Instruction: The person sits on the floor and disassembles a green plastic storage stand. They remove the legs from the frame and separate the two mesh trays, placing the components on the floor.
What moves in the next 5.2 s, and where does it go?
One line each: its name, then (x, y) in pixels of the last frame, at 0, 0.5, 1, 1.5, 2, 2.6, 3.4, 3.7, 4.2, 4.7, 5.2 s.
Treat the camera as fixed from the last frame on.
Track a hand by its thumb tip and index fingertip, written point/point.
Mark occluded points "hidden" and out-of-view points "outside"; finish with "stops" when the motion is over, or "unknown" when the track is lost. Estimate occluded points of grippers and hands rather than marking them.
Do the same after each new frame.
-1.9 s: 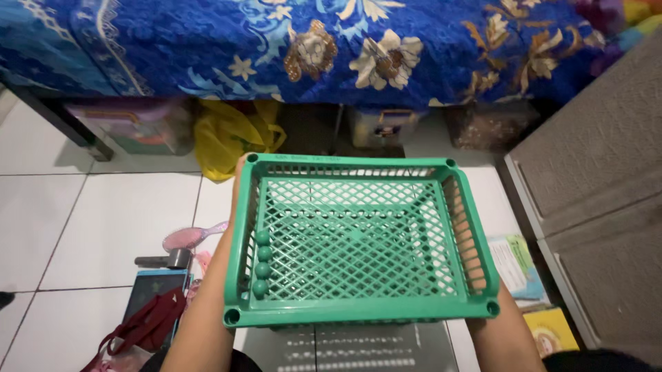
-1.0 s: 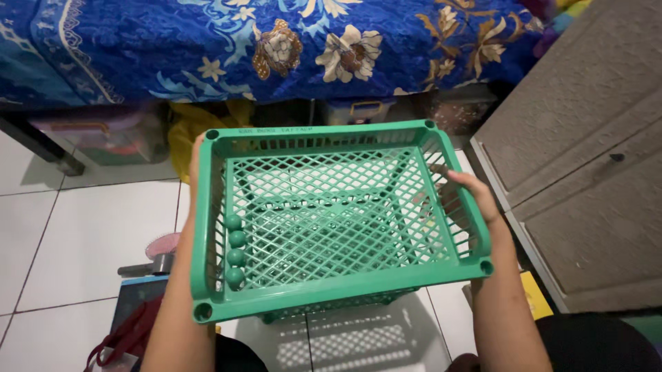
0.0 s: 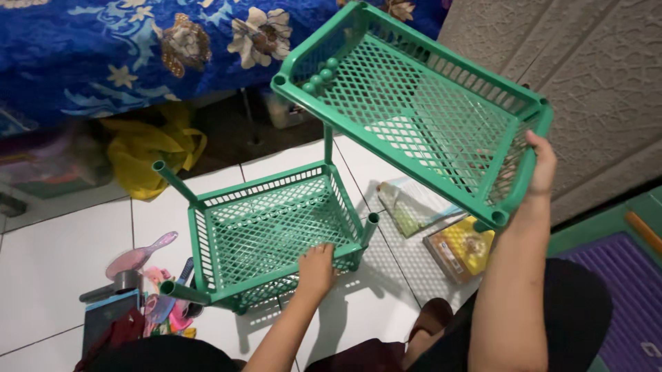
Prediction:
green mesh tray: (412, 112) (418, 118) (368, 151) (347, 187) (339, 196) (332, 198) stops
green plastic storage stand: (277, 236) (269, 245) (251, 271) (253, 285) (259, 278) (254, 254) (227, 236) stops
green plastic leg tube: (328, 143) (338, 166) (335, 211) (349, 250) (357, 265) (345, 250) (314, 252) (312, 252) (319, 251) (308, 251) (308, 250)
green plastic leg tube: (176, 183) (175, 177) (174, 180) (201, 182) (226, 179) (243, 148) (240, 131) stops
green plastic leg tube: (369, 229) (354, 278) (309, 352) hidden hidden (245, 370) (179, 323) stops
green plastic leg tube: (184, 292) (149, 298) (105, 299) (112, 285) (129, 262) (144, 209) (137, 170) stops
left hand: (336, 269)/(333, 247) (309, 284)/(312, 284) (276, 336)/(280, 331) (260, 364)/(263, 358) (254, 366)/(256, 363) (233, 324)/(239, 321) (147, 274)/(151, 261) (296, 281)/(278, 252) (302, 283)/(294, 277) stops
right hand: (531, 134)/(503, 124) (499, 144)/(483, 132) (416, 179)/(416, 175) (375, 211)/(385, 205) (365, 219)/(370, 211) (358, 226)/(355, 229) (335, 227)/(314, 212) (294, 262)/(298, 251) (300, 247)/(311, 261) (288, 254)/(298, 249) (294, 250)/(299, 240)

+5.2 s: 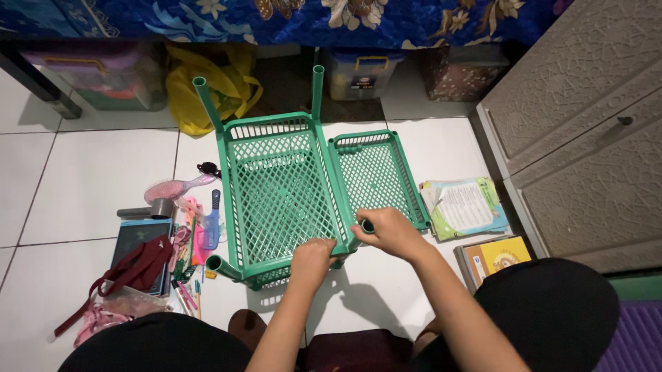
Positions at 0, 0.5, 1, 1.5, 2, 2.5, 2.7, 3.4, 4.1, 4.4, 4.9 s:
green plastic storage stand: (282, 196) (282, 194) (283, 196) (282, 196) (282, 195) (285, 195) (282, 193) (282, 187) (284, 197) (276, 215) (281, 228)
green plastic leg tube: (361, 232) (363, 229) (360, 230) (361, 233) (362, 229) (362, 234) (362, 232) (384, 181) (384, 153) (372, 154) (367, 154)
left hand: (336, 259)/(330, 251) (336, 258)/(329, 250) (335, 258)/(329, 250) (336, 257)/(330, 249) (337, 256)/(331, 248) (337, 254)/(332, 244) (338, 255)/(327, 248) (339, 252)/(331, 244) (341, 253)/(331, 250) (330, 263)/(330, 265) (334, 274)/(334, 276)
right hand: (352, 229)/(358, 220) (347, 222)/(357, 225) (341, 235)/(356, 240) (348, 234)/(367, 228) (351, 237)/(370, 225) (365, 239)/(358, 226) (364, 239)/(357, 227) (394, 189)/(391, 177) (398, 152)/(397, 155) (381, 150)/(381, 153) (374, 149)/(374, 154)

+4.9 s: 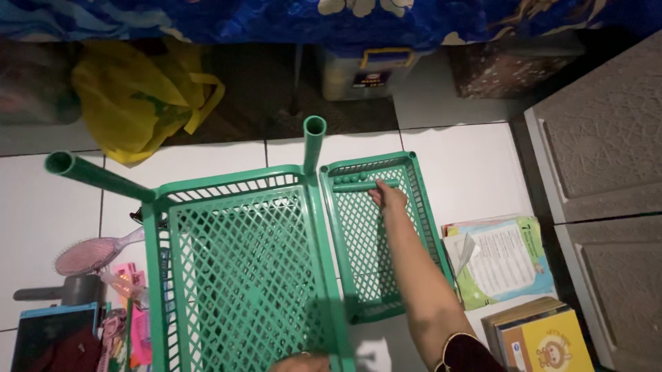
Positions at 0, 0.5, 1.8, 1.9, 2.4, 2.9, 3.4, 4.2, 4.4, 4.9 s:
green plastic storage stand: (252, 296) (266, 286) (259, 296) stops
green plastic leg tube: (312, 146) (312, 146) (309, 169) (315, 163) (312, 169) (313, 172) (370, 144) (368, 194) (365, 193) (360, 194)
left hand: (320, 364)/(320, 365) (327, 366)/(327, 363) (311, 272)/(284, 241) stops
right hand: (376, 176)/(374, 181) (382, 171)/(379, 170) (281, 161)/(304, 153) (295, 151)/(327, 155) (300, 172)/(314, 162) (311, 178)/(313, 161) (390, 142)/(395, 117) (380, 181)/(383, 186) (376, 181)/(379, 186) (374, 189)/(375, 192)

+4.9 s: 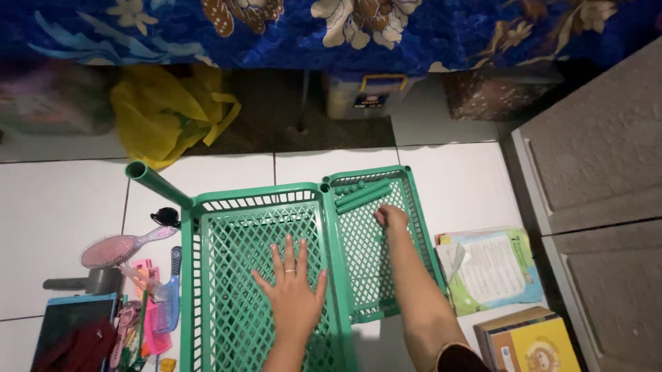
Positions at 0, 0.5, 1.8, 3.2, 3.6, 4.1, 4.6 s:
green plastic storage stand: (269, 291) (269, 291) (275, 292) (277, 291) (275, 291) (269, 315) (269, 315)
green plastic leg tube: hidden outside outside outside outside (319, 298) (448, 196)
left hand: (323, 271)/(301, 240) (318, 297)/(300, 264) outside/(285, 369) outside outside outside (296, 366)/(292, 345)
right hand: (380, 200)/(381, 203) (413, 208)/(409, 206) outside outside outside (363, 334)/(358, 307) (496, 211)/(489, 208)

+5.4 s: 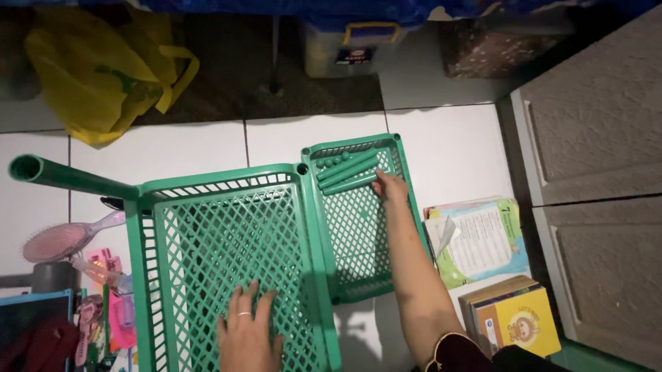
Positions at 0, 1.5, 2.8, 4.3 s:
green plastic leg tube: (74, 179) (100, 182) (98, 177) (399, 163)
left hand: (281, 343)/(273, 283) (274, 348)/(240, 282) (273, 353)/(241, 281) (269, 350)/(236, 279)
right hand: (375, 168)/(378, 173) (41, 172)/(90, 146) (91, 181)/(84, 147) (445, 173)/(446, 162)

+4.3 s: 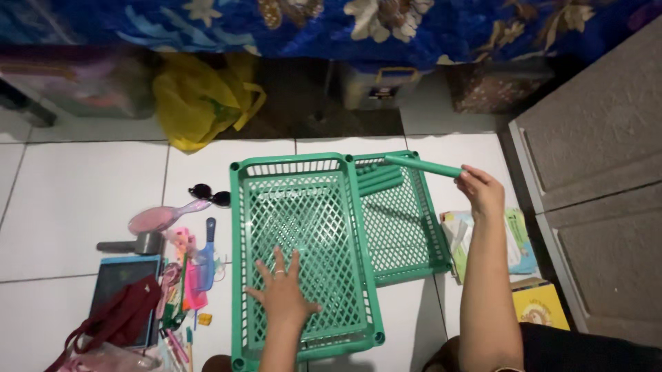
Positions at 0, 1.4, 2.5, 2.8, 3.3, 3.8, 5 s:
green plastic storage stand: (302, 253) (302, 253) (304, 244) (300, 249) (303, 268) (291, 266) (293, 258)
green plastic leg tube: (424, 166) (381, 195) stops
left hand: (320, 313)/(293, 252) (319, 316)/(295, 256) (364, 329)/(363, 321) (366, 334)/(366, 324) (229, 341)/(232, 316) (254, 354)/(248, 332) (235, 351)/(232, 328)
right hand: (463, 174)/(464, 167) (411, 205)/(408, 205) (353, 303)/(353, 305) (349, 308)/(350, 307) (396, 290)/(388, 274) outside/(235, 365) outside/(233, 359)

